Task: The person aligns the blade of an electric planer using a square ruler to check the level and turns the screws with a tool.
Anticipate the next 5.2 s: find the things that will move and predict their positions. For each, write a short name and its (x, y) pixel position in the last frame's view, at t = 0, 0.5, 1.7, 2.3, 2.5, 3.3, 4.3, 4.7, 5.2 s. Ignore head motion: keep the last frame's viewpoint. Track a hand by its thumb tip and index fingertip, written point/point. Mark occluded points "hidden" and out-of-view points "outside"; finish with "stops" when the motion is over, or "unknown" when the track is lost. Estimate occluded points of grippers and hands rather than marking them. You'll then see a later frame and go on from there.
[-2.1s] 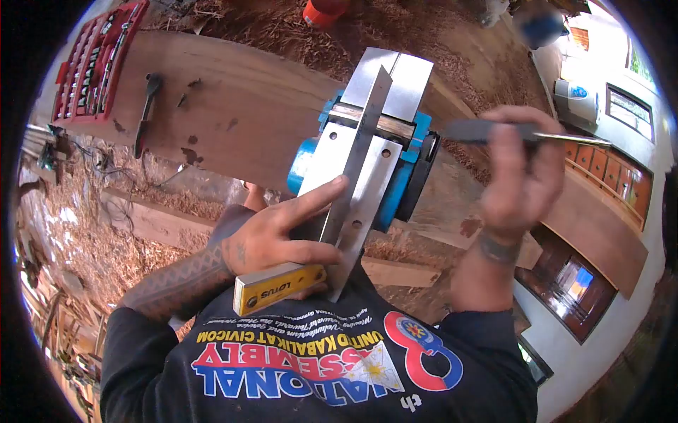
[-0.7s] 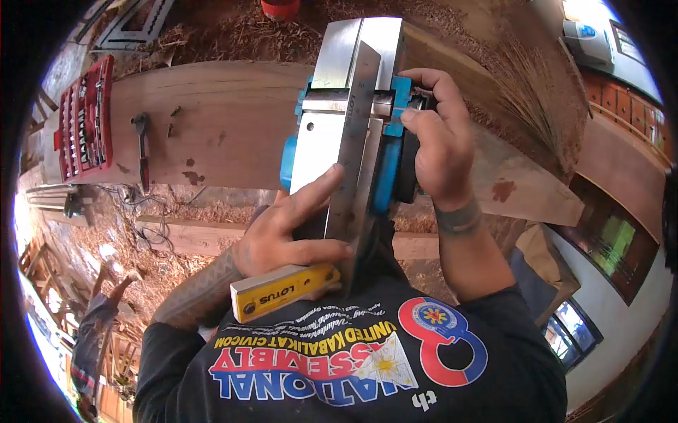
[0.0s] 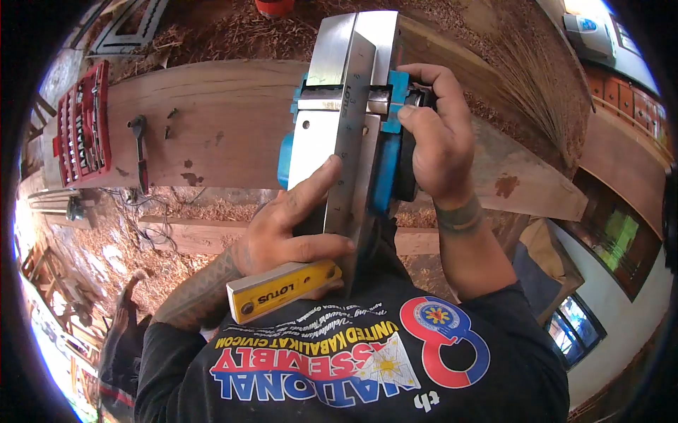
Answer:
right hand: (412, 112)/(400, 79) (410, 109)/(399, 79) (409, 114)/(398, 78) (402, 108)/(401, 81) (403, 108)/(402, 80) (405, 100)/(403, 77) stops

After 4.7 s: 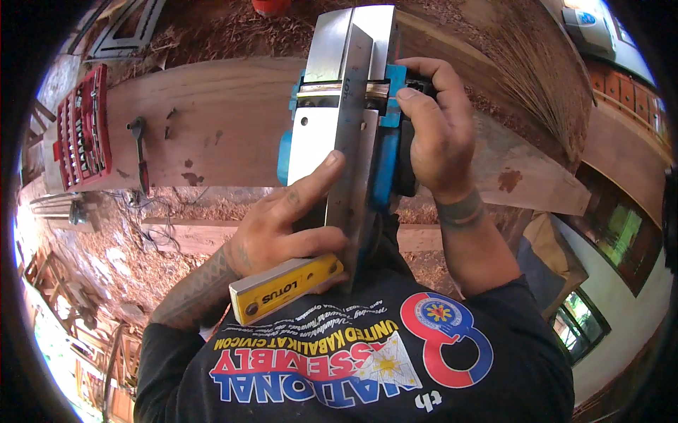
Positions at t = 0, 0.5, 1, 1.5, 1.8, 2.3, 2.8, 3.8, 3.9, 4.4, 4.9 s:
blue electric planer: (338, 134) (338, 135) (338, 136) (337, 137) (337, 136) (338, 136) (338, 135) (349, 138) (352, 140) (352, 173) (362, 127)
try square with yellow handle: (339, 198) (340, 199) (340, 200) (339, 201) (339, 202) (340, 201) (340, 199) (334, 189) (330, 176) (354, 63) (514, 86)
left hand: (334, 270)/(336, 239) (335, 274)/(336, 243) (330, 274)/(335, 246) (331, 271)/(335, 244) (334, 274)/(335, 244) (334, 275)/(335, 244) (337, 275)/(338, 241) (337, 270)/(346, 245) (337, 259)/(346, 234) (342, 171)/(384, 99) (393, 23)/outside
right hand: (404, 89)/(400, 72) (405, 94)/(401, 74) (409, 113)/(395, 76) (410, 112)/(396, 73) (406, 102)/(397, 74) (403, 96)/(401, 75) (409, 93)/(398, 72) (408, 85)/(404, 72) (410, 81)/(403, 71) (410, 72)/(460, 26) (435, 41)/(454, 44)

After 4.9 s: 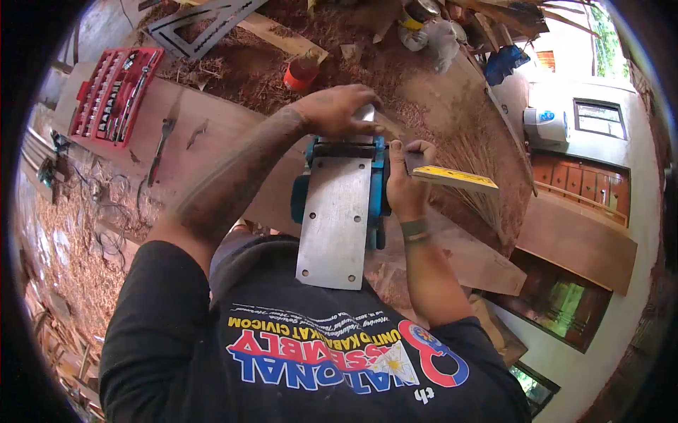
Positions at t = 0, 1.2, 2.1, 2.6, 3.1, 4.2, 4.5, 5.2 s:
blue electric planer: (339, 190) (329, 208) (332, 207) (333, 208) (333, 208) (331, 209) (332, 208) (325, 211)
try square with yellow handle: (440, 174) (471, 239) (445, 227) (416, 225) (429, 223) (423, 223) (424, 222) (437, 177)
left hand: (376, 128)/(378, 102) (333, 163)/(351, 117) (341, 159)/(352, 115) (341, 160)/(354, 117) (339, 160)/(352, 117) (340, 163)/(354, 120) (340, 163)/(353, 121) (339, 159)/(360, 113)
right hand: (397, 144)/(408, 147) (417, 205)/(421, 180) (380, 180)/(374, 167) (364, 186)/(361, 178) (373, 181)/(367, 168) (371, 181)/(363, 170) (370, 182)/(362, 172) (391, 137)/(393, 110)

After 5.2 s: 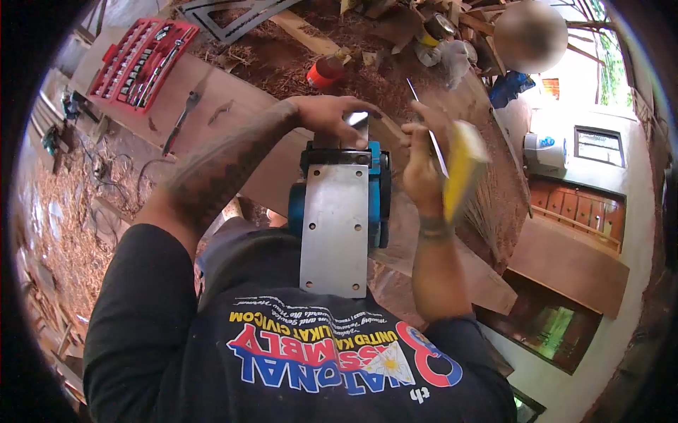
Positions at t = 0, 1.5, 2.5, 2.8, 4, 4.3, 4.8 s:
blue electric planer: (339, 199) (338, 180) (332, 180) stops
try square with yellow handle: (450, 169) (326, 195) (326, 216) stops
left hand: (359, 149)/(380, 112) (314, 278)/(341, 214) (321, 279)/(340, 236) (323, 280)/(338, 234) (321, 282)/(327, 234) (322, 281)/(328, 234) (325, 274)/(324, 234)
right hand: (412, 131)/(416, 107) (380, 172)/(374, 150) stops

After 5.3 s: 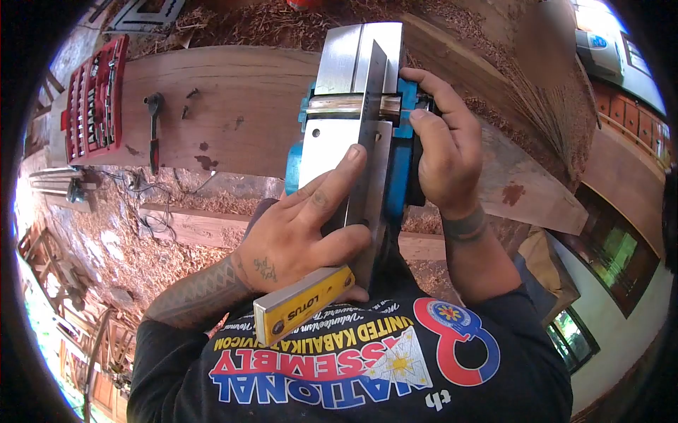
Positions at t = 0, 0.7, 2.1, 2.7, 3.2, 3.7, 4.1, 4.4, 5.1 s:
blue electric planer: (351, 137) (350, 137) (350, 136) (356, 141) (349, 158) (351, 149) (354, 137) (343, 175) (341, 171)
try square with yellow handle: (357, 204) (357, 203) (357, 199) (339, 207) (270, 128) (272, 174) (305, 82) stops
ratchet wrench: (155, 132) (155, 132) (155, 132) (155, 132) (155, 132) (155, 132) (164, 109) (135, 132) (462, 209)
left hand: (362, 291)/(353, 238) (364, 292)/(354, 236) (366, 289)/(358, 228) (351, 281)/(346, 235) (253, 186)/(258, 176) (239, 193)/(237, 143) (167, 126)/(152, 116) (146, 147)/(146, 133) (360, 265)/(358, 186)
right hand: (424, 111)/(407, 77) (423, 111)/(407, 77) (420, 107)/(406, 81) (422, 107)/(410, 78) (423, 101)/(405, 75) (424, 103)/(410, 71) (419, 98)/(407, 75) (444, 115)/(467, 90) (489, 169)/(469, 173)

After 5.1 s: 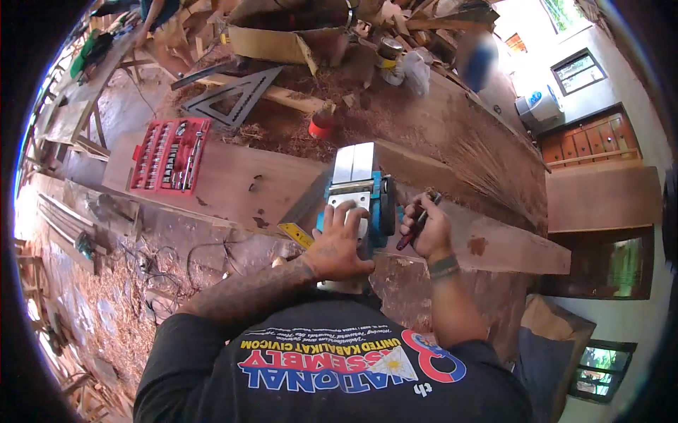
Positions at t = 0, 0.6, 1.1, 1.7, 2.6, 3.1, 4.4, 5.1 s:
blue electric planer: (355, 206) (370, 210) (390, 206) (386, 203) (372, 208) (370, 210) (371, 212) (376, 213)
ratchet wrench: (420, 220) (436, 236) (431, 181) (401, 190) stops
left hand: (370, 266)/(363, 214) (344, 227)/(369, 195) (385, 230)/(387, 184) (389, 228)/(396, 186) (394, 229)/(398, 190) (395, 231)/(397, 191) stops
right hand: (426, 195)/(417, 201) (442, 218)/(433, 221) (427, 187)/(421, 176) (409, 194)/(396, 185) (409, 197)/(390, 191) (407, 199)/(401, 190) (408, 200)/(394, 187) (412, 199)/(397, 192)

